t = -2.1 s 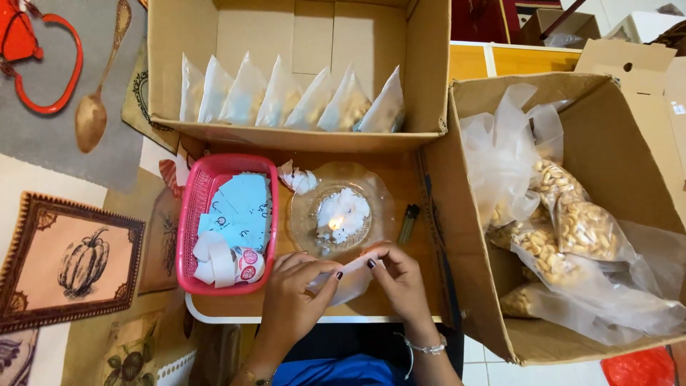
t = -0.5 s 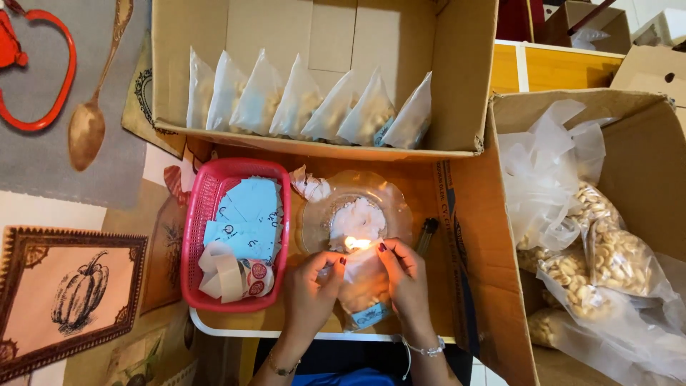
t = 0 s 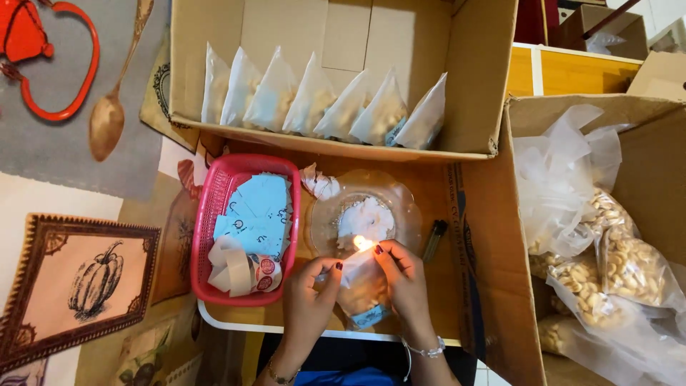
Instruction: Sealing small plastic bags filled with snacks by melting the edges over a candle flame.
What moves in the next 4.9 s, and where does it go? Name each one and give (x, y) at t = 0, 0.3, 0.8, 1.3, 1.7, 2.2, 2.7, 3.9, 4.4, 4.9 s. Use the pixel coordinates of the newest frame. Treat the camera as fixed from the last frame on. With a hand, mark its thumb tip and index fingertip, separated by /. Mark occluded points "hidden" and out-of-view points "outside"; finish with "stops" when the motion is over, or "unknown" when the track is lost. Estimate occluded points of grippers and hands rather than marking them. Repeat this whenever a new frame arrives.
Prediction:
left hand: (334, 269)/(341, 271) (330, 276)/(337, 278) (338, 266)/(345, 268) (329, 271)/(337, 269) (326, 274)/(331, 274) (323, 278)/(330, 278) (334, 266)/(342, 267) (328, 270)/(334, 267) (325, 274)/(331, 273) (330, 271)/(338, 271)
right hand: (378, 250)/(371, 260) (374, 254)/(367, 265) (380, 247)/(373, 255) (372, 250)/(359, 249) (368, 253)/(358, 260) (366, 255)/(361, 267) (377, 245)/(371, 254) (370, 246)/(364, 260) (365, 249)/(358, 257) (373, 248)/(366, 255)

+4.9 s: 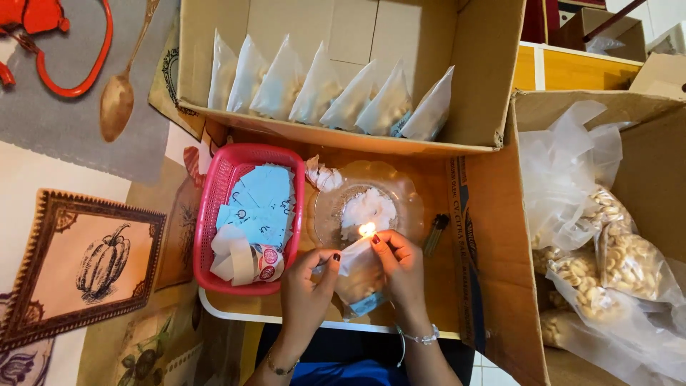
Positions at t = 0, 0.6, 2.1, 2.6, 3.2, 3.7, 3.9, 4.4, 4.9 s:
small plastic snack bag with blue label: (360, 277) (371, 276) (355, 282) (371, 286) (379, 291) (376, 291) (378, 291) (371, 293) (370, 294)
left hand: (333, 263)/(340, 263) (345, 253)/(352, 255) (329, 269)/(336, 268) (351, 294)/(353, 292) (358, 299)/(359, 301) (357, 298)/(358, 303) (356, 300)/(360, 301) (356, 305)/(358, 307) (359, 310)/(363, 307)
right hand: (375, 241)/(368, 249) (387, 236)/(381, 244) (370, 245)/(365, 255) (404, 283)/(395, 262) (423, 293)/(415, 271) (402, 285)/(398, 286) (404, 317)/(409, 254) (393, 293)/(436, 244) (387, 299)/(439, 243)

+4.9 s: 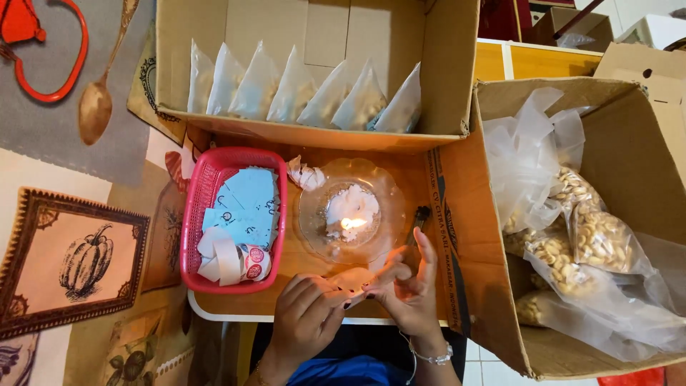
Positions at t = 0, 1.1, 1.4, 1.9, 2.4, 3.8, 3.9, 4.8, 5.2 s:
small plastic snack bag with blue label: (354, 284) (361, 284) (362, 285) (358, 289) (352, 286) (340, 268) (342, 270) (357, 264) (367, 264)
left hand: (344, 299)/(347, 297) (346, 298)/(346, 294) (348, 302)/(350, 300) (349, 306)/(353, 304) (340, 285)/(341, 277) (304, 252)/(285, 244) (305, 250)/(284, 243) (326, 238)/(305, 233) (336, 237)/(321, 235)
right hand: (371, 288)/(418, 231) (388, 288)/(424, 228) (386, 298)/(425, 240) (370, 300)/(384, 270) (372, 275)/(366, 277) (370, 236)/(362, 239) (370, 235)/(361, 239) (389, 231)/(384, 228) (397, 231)/(394, 229)

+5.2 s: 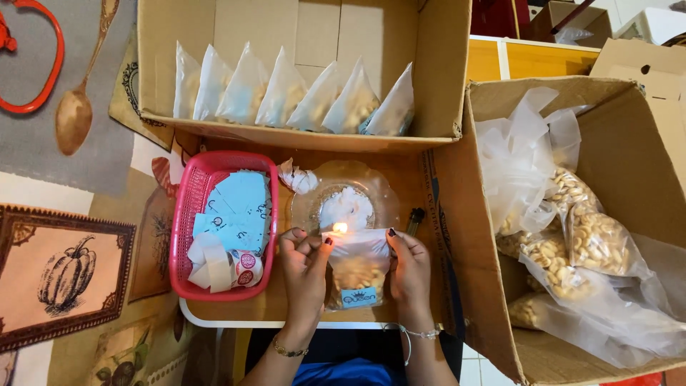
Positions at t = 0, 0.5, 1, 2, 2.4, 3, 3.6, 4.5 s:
small plastic snack bag with blue label: (358, 269) (353, 269) (342, 270) (334, 272) (342, 282) (340, 294) stops
left hand: (326, 243)/(310, 241) (320, 244)/(302, 238) (307, 246)/(288, 242) (298, 257)/(285, 246) (315, 272)/(318, 269) (317, 288)/(320, 286) (317, 290)/(321, 288) (325, 294)/(326, 297)
right hand: (390, 235)/(387, 233) (386, 234)/(380, 232) (373, 234)/(368, 232) (365, 241)/(359, 247) (366, 270)/(368, 245) (351, 293)/(358, 280) (348, 292)/(354, 285) (345, 299)/(344, 277)

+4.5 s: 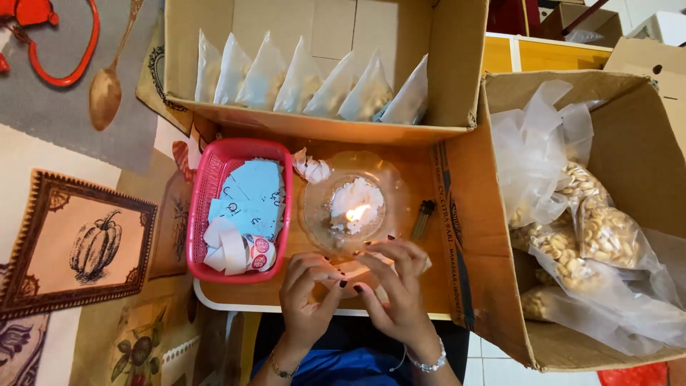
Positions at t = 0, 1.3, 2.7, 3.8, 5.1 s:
small plastic snack bag with blue label: (354, 279) (359, 274) (355, 258) stops
left hand: (339, 277)/(340, 279) (336, 277)/(338, 277) (334, 231)/(335, 230) (343, 228)/(339, 224) (340, 227)/(337, 224)
right hand: (358, 282)/(358, 261) (378, 268)/(379, 246) (371, 225)/(368, 228) (368, 222)/(368, 224) (367, 220)/(366, 224)

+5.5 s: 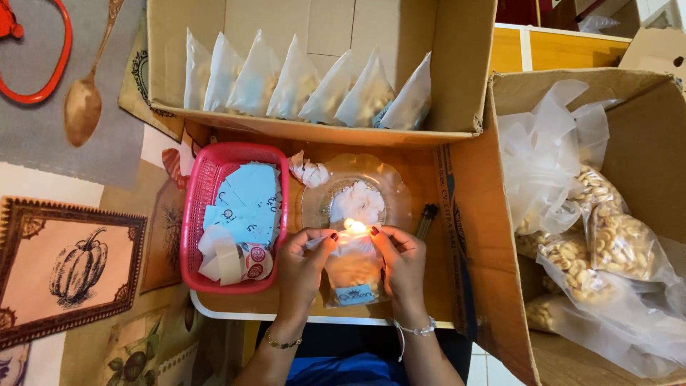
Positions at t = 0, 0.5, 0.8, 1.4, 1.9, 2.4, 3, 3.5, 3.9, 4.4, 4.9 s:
small plastic snack bag with blue label: (354, 268) (360, 267) (359, 266) (361, 280) (375, 294) (367, 295) (377, 295) (370, 300) (385, 301) (380, 306) (387, 304)
left hand: (338, 237)/(335, 233) (344, 239)/(343, 238) (346, 235)/(344, 236) (344, 269)/(345, 264) (357, 286)/(356, 284) (356, 291)/(357, 290) (361, 294)/(360, 295) (365, 300)/(359, 294) (365, 301)/(363, 310) (371, 299)/(369, 302) (377, 297)/(373, 304)
right hand: (370, 228)/(369, 234) (377, 230)/(376, 234) (376, 228)/(375, 232) (389, 264)/(388, 243) (370, 307)/(398, 261) (376, 301)/(383, 282) (373, 320)/(385, 275) (379, 302)/(377, 302) (377, 320)/(378, 289) (376, 312)/(380, 304) (393, 301)/(391, 298)

